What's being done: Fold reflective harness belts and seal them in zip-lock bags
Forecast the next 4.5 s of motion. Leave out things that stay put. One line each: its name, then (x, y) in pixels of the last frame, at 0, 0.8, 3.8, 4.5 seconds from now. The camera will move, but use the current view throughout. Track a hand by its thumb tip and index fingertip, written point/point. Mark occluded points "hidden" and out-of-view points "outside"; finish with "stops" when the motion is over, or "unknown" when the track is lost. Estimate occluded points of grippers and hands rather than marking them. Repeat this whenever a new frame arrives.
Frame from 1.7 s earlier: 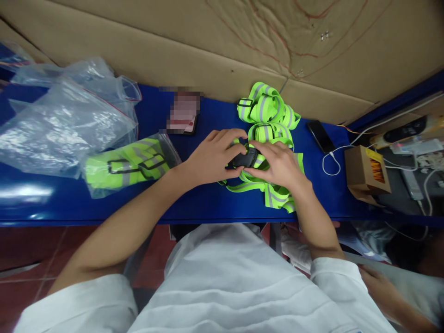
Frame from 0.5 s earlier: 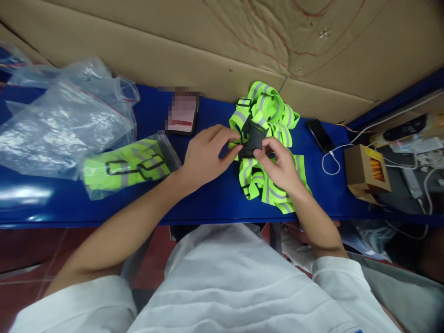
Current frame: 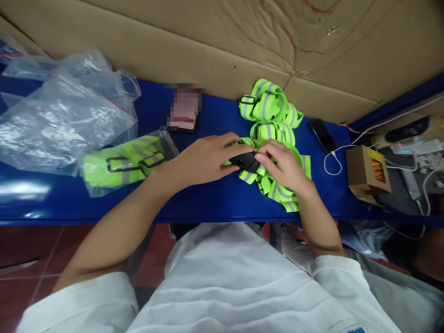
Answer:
neon green reflective harness belt: (272, 174) (277, 173) (246, 176) (246, 187)
left hand: (236, 165)/(251, 151) (235, 162)/(241, 152) (191, 109)/(175, 78) (242, 160)/(243, 150)
right hand: (254, 159)/(259, 162) (248, 169)/(248, 147) (346, 128)/(356, 107) (264, 155)/(251, 135)

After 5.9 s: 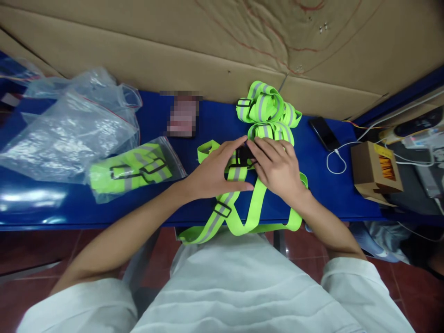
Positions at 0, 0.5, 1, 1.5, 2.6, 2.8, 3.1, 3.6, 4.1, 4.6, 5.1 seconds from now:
neon green reflective harness belt: (244, 190) (249, 181) (265, 168) (271, 156) (242, 184) (238, 183) (239, 184) (241, 185) (239, 185) (240, 187) (237, 189)
left hand: (252, 185)/(248, 140) (247, 165)/(239, 144) (210, 149)/(195, 149) (243, 166)/(242, 125) (238, 145)/(235, 154) (229, 142)/(233, 146) (225, 140)/(228, 143) (237, 142)/(240, 147) (245, 153)/(247, 155) (240, 153)/(245, 152) (249, 167)/(247, 153)
right hand: (256, 161)/(245, 143) (269, 138)/(253, 122) (318, 111)/(298, 87) (309, 109)/(311, 116) (239, 142)/(233, 117) (255, 161)/(247, 119) (243, 165)/(236, 160) (249, 141)/(242, 144) (251, 144)/(238, 140) (247, 150)/(239, 154) (242, 151)/(239, 160)

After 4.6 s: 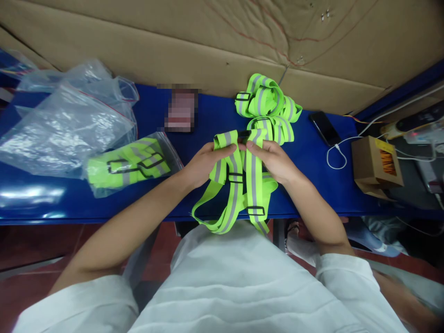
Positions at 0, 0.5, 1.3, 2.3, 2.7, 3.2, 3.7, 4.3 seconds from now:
neon green reflective harness belt: (239, 181) (235, 183) (235, 186) (233, 184) (232, 185) (235, 188) (245, 171) (250, 170)
left hand: (239, 146)/(244, 146) (248, 161)/(246, 148) (250, 164)/(250, 152) (247, 191)/(249, 181) (245, 182)/(248, 171) (248, 183)/(250, 167) (258, 184)/(258, 173) (266, 197)/(264, 181)
right hand: (245, 143)/(237, 148) (240, 144)/(238, 154) (244, 151)/(246, 123) (245, 143)/(249, 161) (235, 173)/(231, 149) (232, 168)/(229, 155) (248, 140)/(266, 155) (253, 138)/(257, 143)

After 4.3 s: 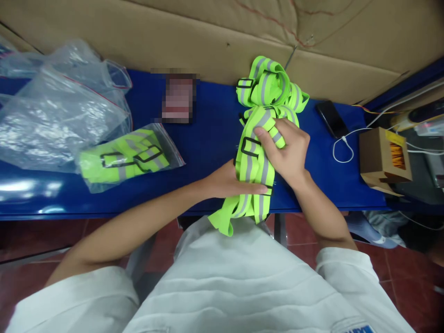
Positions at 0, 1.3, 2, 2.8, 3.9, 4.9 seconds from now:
neon green reflective harness belt: (254, 165) (249, 164) (237, 169) (248, 163) (248, 158) (249, 158)
left hand: (270, 193)/(267, 176) (252, 189)/(253, 191) (252, 179)/(250, 174) (254, 191)/(257, 188) (254, 162)/(248, 155) (229, 157)/(235, 132)
right hand: (258, 130)/(261, 135) (262, 121)/(249, 127) (240, 156)/(240, 148) (258, 133)/(245, 140) (247, 143)/(247, 126) (260, 128)/(257, 119)

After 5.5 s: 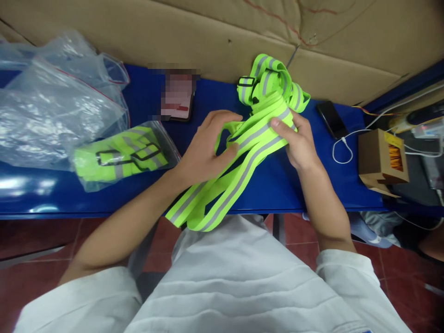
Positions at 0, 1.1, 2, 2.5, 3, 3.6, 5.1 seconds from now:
neon green reflective harness belt: (246, 150) (245, 162) (251, 152) (244, 159) (241, 160) (239, 155) (247, 146)
left hand: (236, 146)/(241, 118) (259, 177)/(254, 171) (258, 178)/(254, 169) (244, 185)/(242, 176) (249, 182)/(246, 173) (246, 174)/(244, 166) (250, 169)/(250, 159)
right hand: (271, 122)/(262, 112) (251, 144)/(247, 127) (259, 126)/(258, 120) (256, 127)/(243, 134) (255, 129)/(251, 120) (234, 174)/(252, 105) (259, 125)/(242, 123)

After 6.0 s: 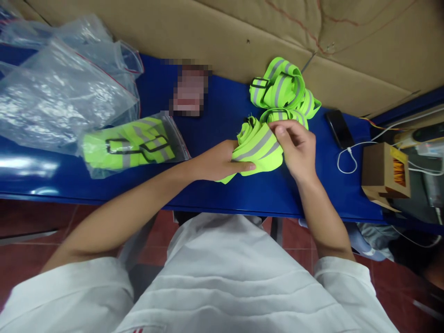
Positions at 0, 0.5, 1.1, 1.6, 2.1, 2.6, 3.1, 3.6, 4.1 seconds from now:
neon green reflective harness belt: (257, 148) (251, 148) (262, 140) (264, 140) (260, 152) (259, 159) (251, 142) (255, 141) (251, 142)
left hand: (260, 170)/(251, 165) (255, 169)/(247, 166) (258, 173)/(253, 176) (259, 168)/(257, 179) (256, 182)/(263, 122) (252, 189)/(267, 142) (257, 146)/(246, 133) (177, 88)/(145, 46) (134, 96)/(129, 63)
right hand: (276, 130)/(266, 125) (245, 156)/(250, 133) (275, 131)/(262, 125) (274, 134)/(262, 132) (267, 144)/(253, 150) (260, 139)/(242, 150) (248, 152)/(251, 132) (253, 144)/(255, 135) (250, 147)/(253, 136)

